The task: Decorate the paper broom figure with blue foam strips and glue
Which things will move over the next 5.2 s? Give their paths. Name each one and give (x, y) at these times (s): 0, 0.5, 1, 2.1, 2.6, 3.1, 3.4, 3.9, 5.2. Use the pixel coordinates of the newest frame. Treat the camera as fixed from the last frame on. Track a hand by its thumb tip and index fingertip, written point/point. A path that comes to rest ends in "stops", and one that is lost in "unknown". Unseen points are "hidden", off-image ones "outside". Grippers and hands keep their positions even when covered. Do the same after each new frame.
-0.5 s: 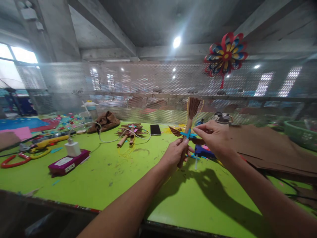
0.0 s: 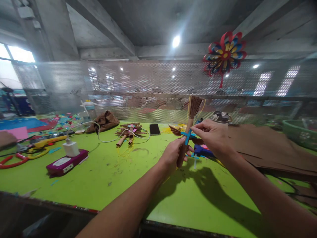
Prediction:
left hand: (185, 137)/(192, 144) (186, 137)/(192, 144) (189, 138)/(191, 145) (190, 139)/(191, 140) stops

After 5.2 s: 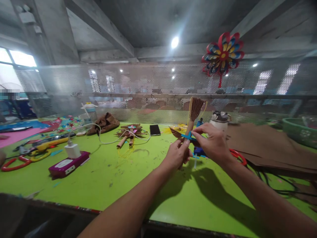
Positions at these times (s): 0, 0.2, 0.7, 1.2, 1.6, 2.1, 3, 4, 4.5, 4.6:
brown paper broom figure with blue cross: (188, 136) (189, 136) (185, 135) (186, 135) (187, 135) (186, 135) (179, 132) (181, 129) (176, 127) (173, 124)
left hand: (190, 141)/(190, 144) (191, 141)/(191, 145) (185, 139)/(189, 144) (186, 144)/(189, 144) (190, 140)/(190, 143) (187, 141)/(188, 143) (178, 135)/(182, 141) (182, 135)/(182, 140) (179, 133)/(177, 135) (177, 131)/(175, 133)
right hand: (193, 133)/(193, 135) (193, 132)/(193, 135) (189, 137)/(192, 138) (189, 136)/(193, 136) (190, 134)/(195, 135) (195, 130)/(200, 132) (201, 124)/(197, 131) (204, 123)/(199, 130) (210, 138)/(212, 145) (218, 145)/(219, 150)

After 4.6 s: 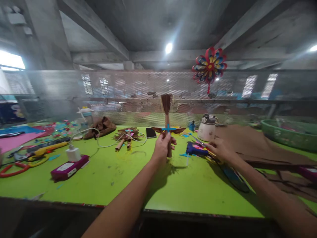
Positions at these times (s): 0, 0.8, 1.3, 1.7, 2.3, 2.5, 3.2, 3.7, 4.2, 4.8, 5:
brown paper broom figure with blue cross: (168, 128) (168, 123) (170, 130) (161, 127) (160, 127) (161, 128) (167, 130) (170, 131) stops
scissors with red and yellow handles: (211, 154) (217, 155) (213, 148) (175, 147) (172, 157) (174, 158) (172, 156) (171, 155) (167, 154) stops
left hand: (171, 135)/(170, 136) (170, 127)/(171, 131) (173, 135)/(172, 138) (165, 132)/(165, 134) (164, 132)/(165, 134) (165, 132)/(165, 135) (170, 135)/(171, 137) (173, 136)/(174, 138) stops
right hand: (207, 146)/(208, 150) (207, 147)/(208, 145) (213, 146)/(213, 139) (195, 151)/(190, 139) (183, 158)/(180, 160) (184, 159)/(181, 160) (184, 158)/(184, 165) (184, 156)/(187, 167) (185, 155)/(187, 167) (185, 156)/(188, 170) (185, 157)/(188, 170)

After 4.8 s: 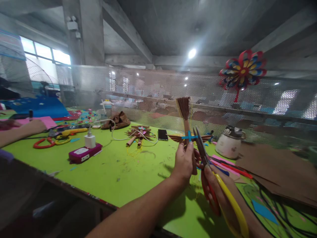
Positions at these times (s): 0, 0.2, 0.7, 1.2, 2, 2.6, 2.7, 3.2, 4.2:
right hand: (204, 168)/(205, 186) (204, 168)/(205, 185) (203, 168)/(203, 181) (204, 167)/(203, 180) (202, 167)/(198, 173) (201, 168)/(200, 176) (201, 168)/(201, 177) (201, 168)/(198, 172) (202, 169)/(201, 178)

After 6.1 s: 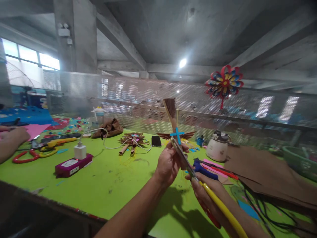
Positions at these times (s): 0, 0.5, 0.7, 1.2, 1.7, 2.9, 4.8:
scissors with red and yellow handles: (196, 179) (195, 177) (196, 177) (195, 175) (196, 177) (196, 176) (216, 165)
left hand: (178, 145)/(180, 144) (179, 146)/(179, 142) (179, 146)/(180, 143) (179, 148)/(180, 142) (180, 147)/(182, 143) (181, 147)/(182, 144) (172, 145)/(177, 144)
right hand: (191, 180)/(190, 189) (190, 178)/(186, 185) (191, 178)/(186, 181) (190, 180)/(192, 193) (192, 179)/(195, 196) (191, 179)/(189, 187) (207, 165)/(209, 167)

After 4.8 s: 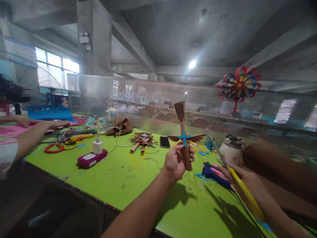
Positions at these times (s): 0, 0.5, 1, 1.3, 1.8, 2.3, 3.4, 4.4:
brown paper broom figure with blue cross: (184, 137) (182, 135) (182, 136) (183, 136) (186, 139) (181, 138) (186, 138) (179, 144)
scissors with red and yellow handles: (228, 169) (205, 182) (206, 195) stops
left hand: (183, 145)/(188, 145) (183, 142)/(189, 142) (184, 142)/(185, 144) (185, 142)/(185, 144) (187, 146)/(187, 148) (183, 143)/(183, 145) (188, 144)/(187, 147) (180, 152)/(181, 153)
right hand: (219, 168)/(220, 170) (207, 189)/(205, 183) (212, 203)/(208, 197) (226, 168)/(225, 169) (221, 162)/(219, 165) (231, 160)/(229, 164) (265, 203)/(262, 202) (211, 169)/(217, 174)

